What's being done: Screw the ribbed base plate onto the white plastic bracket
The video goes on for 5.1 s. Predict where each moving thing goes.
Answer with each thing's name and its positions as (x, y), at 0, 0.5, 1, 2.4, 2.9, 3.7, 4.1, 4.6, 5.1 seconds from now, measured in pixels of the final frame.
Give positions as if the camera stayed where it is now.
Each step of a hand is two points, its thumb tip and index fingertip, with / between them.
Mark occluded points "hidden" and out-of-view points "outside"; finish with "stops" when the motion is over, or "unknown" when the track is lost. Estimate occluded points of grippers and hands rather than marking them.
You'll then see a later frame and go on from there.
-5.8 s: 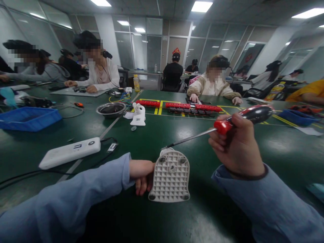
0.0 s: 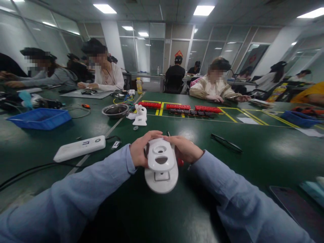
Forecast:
white plastic clamp with ribbed base: (161, 164) (167, 138) (164, 139) (156, 168) (157, 166) (162, 159) stops
small white two-pronged bracket: (190, 147) (190, 147) (190, 147) (190, 147) (176, 136) (165, 139) (166, 144) stops
left hand: (160, 166)/(161, 133) (161, 140)/(172, 137) (157, 143)/(164, 142) (169, 210)/(172, 208) (159, 200)/(168, 183) (166, 188)/(174, 176) stops
right hand: (163, 137)/(162, 144) (178, 122)/(177, 122) (176, 126)/(175, 125) (181, 138)/(181, 135) (173, 135)/(175, 135) (162, 140)/(164, 133) (161, 149)/(164, 144) (163, 126)/(159, 146) (161, 129)/(160, 147)

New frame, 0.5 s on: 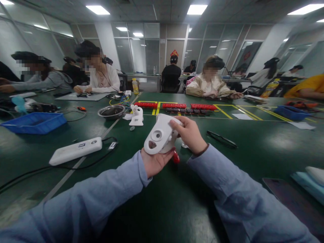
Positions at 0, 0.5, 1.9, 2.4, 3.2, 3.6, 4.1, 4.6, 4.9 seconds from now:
white plastic clamp with ribbed base: (161, 136) (159, 137) (151, 166) (152, 164) (157, 157) stops
small white two-pronged bracket: (184, 145) (184, 145) (184, 145) (171, 134) (158, 137) (160, 142) (157, 141) stops
left hand: (155, 138)/(166, 135) (152, 142)/(160, 141) (163, 205)/(166, 204) (155, 197)/(164, 181) (162, 185)/(170, 173) stops
right hand: (171, 120)/(170, 120) (170, 124)/(170, 124) (176, 136)/(177, 133) (168, 133)/(170, 133) (157, 138)/(159, 131) (156, 148)/(159, 142) (157, 125)/(153, 145) (155, 128)/(154, 145) (155, 128)/(154, 146)

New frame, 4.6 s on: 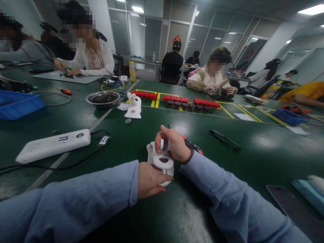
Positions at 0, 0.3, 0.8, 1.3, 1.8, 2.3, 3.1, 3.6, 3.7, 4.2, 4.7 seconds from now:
white plastic clamp with ribbed base: (161, 161) (162, 160) (162, 160) (162, 160) (161, 162) (158, 177) (170, 166) (170, 166) (170, 166) (162, 163) (161, 148)
small white two-pronged bracket: (165, 145) (165, 144) (166, 144) (166, 144) (165, 145) (164, 150) (167, 146) (167, 146) (167, 146) (165, 144) (159, 127)
round metal washer: hidden hidden hidden hidden hidden hidden hidden (162, 174) (163, 172) (167, 155) (169, 144)
left hand: (163, 190)/(172, 178) (163, 190)/(172, 178) (163, 189)/(172, 178) (163, 188)/(172, 178) (163, 188)/(171, 178) (158, 184)/(174, 178) unknown
right hand: (161, 125)/(158, 147) (160, 126)/(158, 147) (160, 126)/(159, 147) (161, 127)/(159, 147) (172, 124)/(157, 138) (191, 142)/(181, 138) unknown

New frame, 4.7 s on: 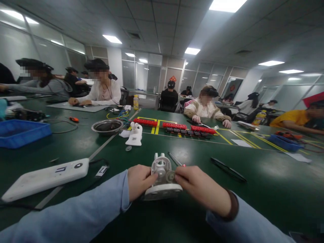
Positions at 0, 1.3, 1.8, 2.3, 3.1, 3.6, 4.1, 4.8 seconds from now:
red and black screwdriver: (182, 165) (182, 165) (182, 165) (182, 165) (182, 165) (182, 165) (182, 165) (199, 151)
white plastic clamp with ribbed base: (162, 181) (165, 190) (163, 185) (163, 184) (169, 217) (169, 232) (172, 227) (172, 228)
round metal washer: (171, 176) (163, 172) (161, 172) (160, 170) hidden hidden hidden hidden
left hand: (158, 173)/(153, 184) (158, 178)/(147, 186) (157, 176)/(144, 185) (156, 176)/(144, 185) (164, 192)/(152, 210) unknown
right hand: (175, 176)/(176, 185) (165, 175)/(177, 179) unknown

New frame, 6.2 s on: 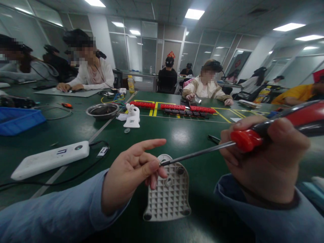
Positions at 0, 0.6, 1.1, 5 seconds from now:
red and black screwdriver: (246, 140) (246, 149) (231, 134) hidden
white plastic clamp with ribbed base: (169, 191) (169, 191) (169, 191) (163, 171)
small dark screw: (164, 163) (164, 165) (164, 154) hidden
left hand: (164, 161)/(165, 142) (163, 164)/(164, 143) (145, 139)/(156, 134) (159, 157)/(170, 163)
right hand: (275, 114)/(244, 132) (259, 130)/(241, 139) (246, 114)/(230, 127) unknown

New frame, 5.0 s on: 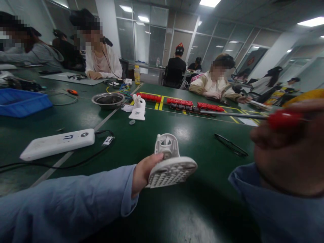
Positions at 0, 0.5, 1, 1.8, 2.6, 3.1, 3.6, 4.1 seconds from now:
red and black screwdriver: hidden (179, 152) (185, 165) stops
white plastic clamp with ribbed base: (170, 165) (168, 184) (165, 188) (165, 185) (182, 147) (166, 149) (176, 166) (160, 194)
small white two-pronged bracket: hidden (171, 153) (172, 164) hidden hidden hidden hidden (193, 145)
round metal washer: (166, 154) hidden hidden hidden (180, 149) (159, 150) (143, 150) hidden
left hand: (167, 151)/(177, 158) (166, 178)/(175, 159) (161, 189)/(175, 171) (158, 190)/(171, 150) (143, 124)/(159, 124) (156, 151)/(162, 143) (145, 136)/(150, 139) (153, 140)/(153, 147)

